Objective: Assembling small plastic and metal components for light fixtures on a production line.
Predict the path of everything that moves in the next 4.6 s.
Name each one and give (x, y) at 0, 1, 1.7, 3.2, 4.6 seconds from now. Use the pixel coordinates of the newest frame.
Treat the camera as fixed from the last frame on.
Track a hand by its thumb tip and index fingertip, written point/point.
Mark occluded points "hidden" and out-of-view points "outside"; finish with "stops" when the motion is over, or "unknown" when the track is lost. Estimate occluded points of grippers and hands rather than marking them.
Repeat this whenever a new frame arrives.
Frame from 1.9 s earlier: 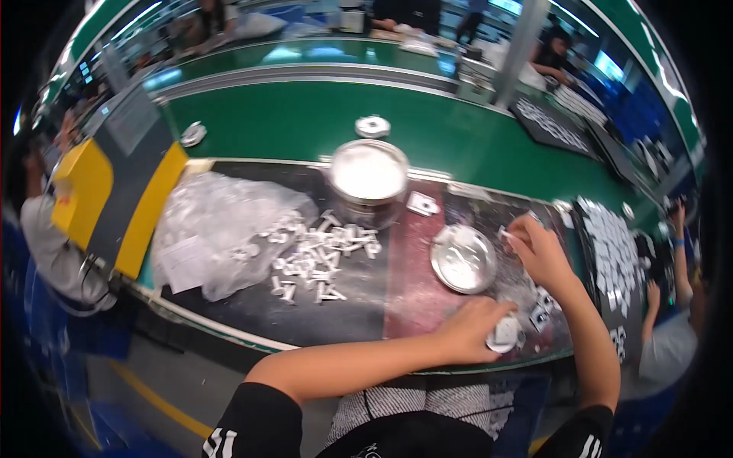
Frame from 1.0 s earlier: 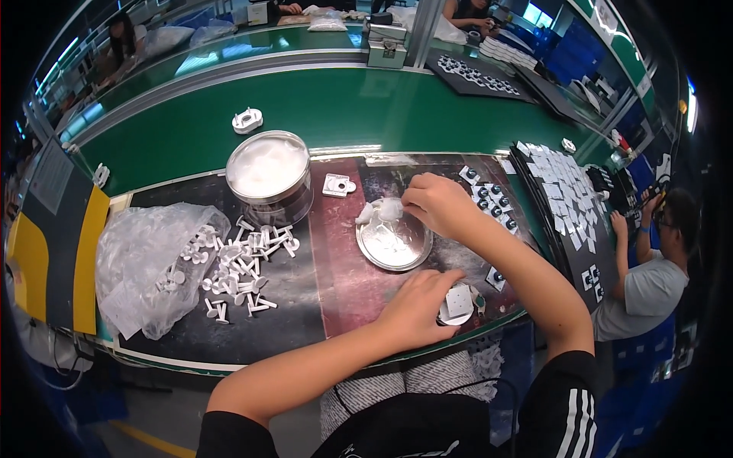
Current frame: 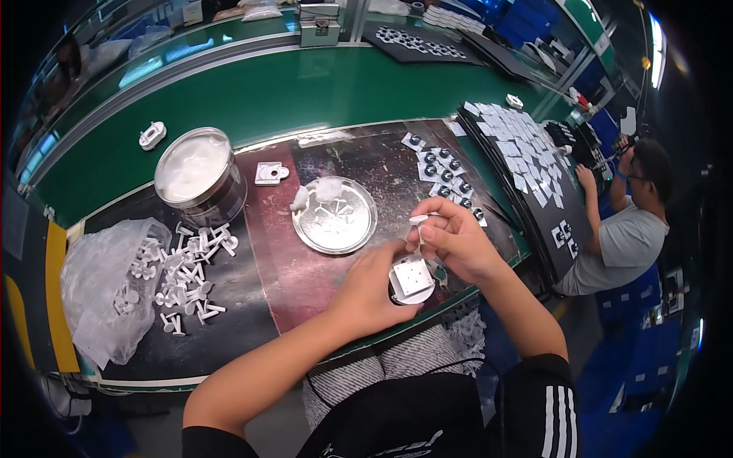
white round housing with square plate fitted: (411, 281) (415, 282) (416, 282) (421, 286) (94, 165)
white plastic pin: (419, 224) (413, 239) (414, 239) (414, 257) (116, 175)
white round plastic housing: (152, 135) (152, 135) (152, 135) (152, 135) (76, 189)
left hand: (416, 304)/(403, 248) (424, 311)/(401, 237) (424, 311)/(401, 237) (429, 319)/(409, 239) (85, 192)/(72, 196)
right hand: (422, 231)/(412, 214) (413, 245)/(413, 229) (414, 246)/(413, 230) (438, 250)/(432, 246) (435, 287)/(424, 287)

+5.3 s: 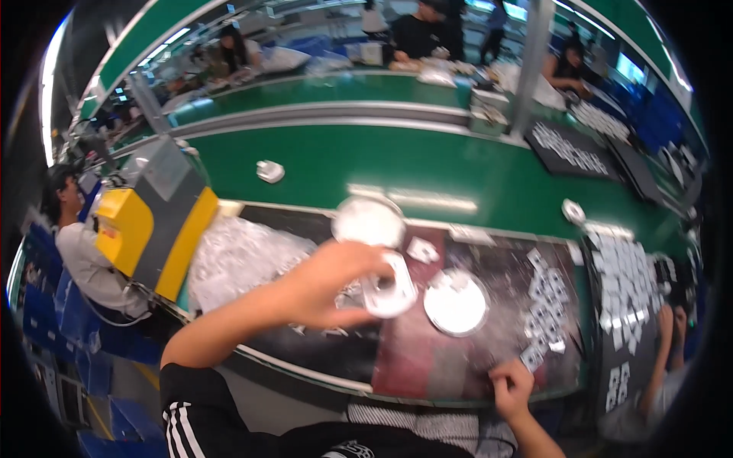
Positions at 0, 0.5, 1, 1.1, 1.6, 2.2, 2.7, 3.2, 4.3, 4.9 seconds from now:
white round plastic housing: (388, 286) (481, 363) (490, 366) stops
square plate with black lens: (533, 357) (533, 357) (533, 357) (533, 357) (533, 357) (531, 356) (523, 355) (542, 343) (525, 364) (530, 366)
left hand: (369, 315)/(389, 273) (466, 387)/(485, 360) outside outside outside outside outside outside outside outside
right hand: (500, 373)/(494, 376) (511, 358)/(509, 355) (512, 359)/(510, 355) (516, 360)/(513, 357) (549, 351)/(551, 343) (522, 356)/(533, 346) (517, 360)/(526, 349) (545, 339)/(543, 326) (515, 369)/(518, 353) (523, 374)/(526, 354)

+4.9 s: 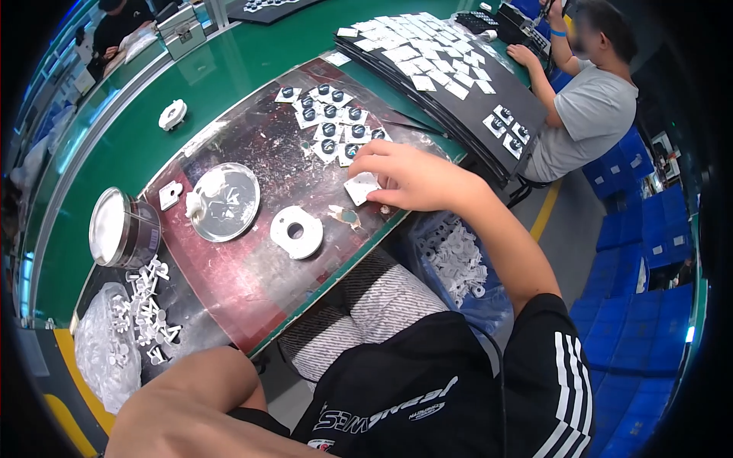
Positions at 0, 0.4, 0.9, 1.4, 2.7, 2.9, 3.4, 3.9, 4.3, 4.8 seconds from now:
square plate with black lens: (362, 188) (374, 190) (377, 182) (339, 198) (335, 196) (336, 197) (369, 153) (355, 163) (381, 155) (379, 160)
left hand: outside outside (516, 452)/outside outside (483, 355)/(432, 415) (464, 375)/(428, 403) (466, 388)/(468, 360) (420, 428)/(459, 438) (440, 373)/(488, 343) (493, 416)/(526, 392)
right hand: (373, 201)/(354, 180) (375, 208)/(365, 192) (383, 200)/(366, 185) (346, 216)/(329, 193) (341, 217)/(355, 199) (341, 218)/(355, 201) (385, 137)/(367, 153) (369, 165)/(354, 161) (403, 160)/(390, 154) (395, 167)/(388, 161)

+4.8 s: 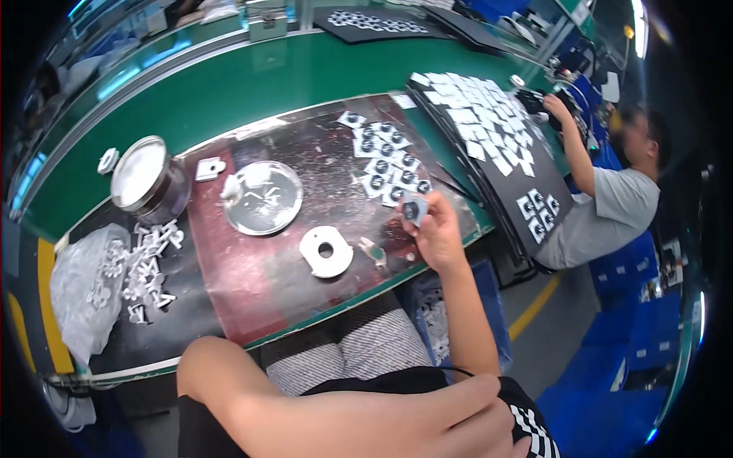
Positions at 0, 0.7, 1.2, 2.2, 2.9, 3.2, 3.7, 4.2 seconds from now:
white round plastic housing: (108, 160) (108, 160) (92, 188) (243, 247) (229, 255) (228, 263) stops
square plate with black lens: (413, 210) (409, 216) (410, 230) (385, 212) (363, 214) (361, 222) (373, 227) (369, 227)
left hand: (476, 445)/(509, 426) (180, 268)/(180, 239) (97, 195)/(81, 177) (261, 273)/(249, 238) (256, 276)/(234, 254) (247, 283)/(231, 265) (249, 297)/(244, 284) (343, 270)/(300, 224)
right hand: (425, 220)/(418, 213) (419, 227)/(412, 210) (410, 236)/(411, 224) (381, 221)/(393, 211) (360, 232)/(365, 208) (361, 237)/(363, 217) (374, 245)/(377, 221) (372, 247)/(379, 230)

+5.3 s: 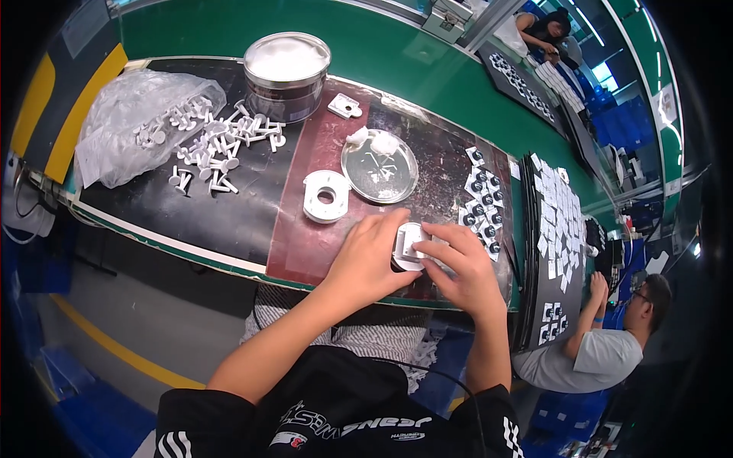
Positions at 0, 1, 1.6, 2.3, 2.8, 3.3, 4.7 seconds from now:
left hand: (412, 271)/(403, 213) (412, 274)/(409, 219) (409, 270)/(413, 222) (399, 279)/(400, 231) (408, 269)/(410, 220) (418, 277)/(417, 237) (410, 277)/(411, 230)
right hand: (427, 263)/(422, 246) (426, 271)/(417, 254) (508, 359)/(567, 260) (584, 376)/(620, 354) (605, 315)/(633, 301) (259, 204)/(246, 178) (419, 166)/(420, 157)

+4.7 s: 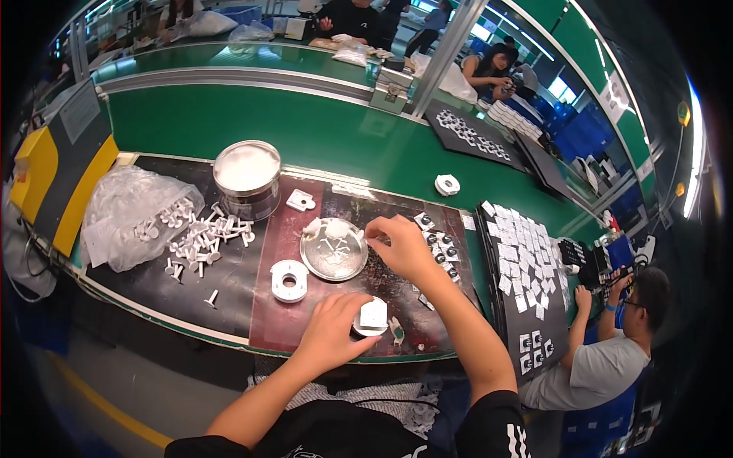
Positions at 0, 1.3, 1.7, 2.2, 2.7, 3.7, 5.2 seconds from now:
white round plastic housing: (370, 318) (372, 323) (371, 325) (371, 326) (371, 328) (373, 331) (218, 135)
square plate with black lens: (373, 314) (372, 316) (373, 318) (373, 319) (374, 321) (376, 325) (218, 131)
white plastic pin: (365, 238) (392, 287) (378, 289) (377, 289) (377, 289) (374, 311) (218, 124)
left hand: (376, 338)/(369, 299) (379, 342)/(363, 301) (379, 343)/(364, 311) (380, 343)/(364, 314) unknown
right hand: (371, 242)/(371, 234) (391, 290)/(394, 279) (377, 292)/(383, 284) (375, 292)/(381, 285) (376, 292)/(382, 285) (395, 312)/(381, 306) (389, 311)/(382, 305)

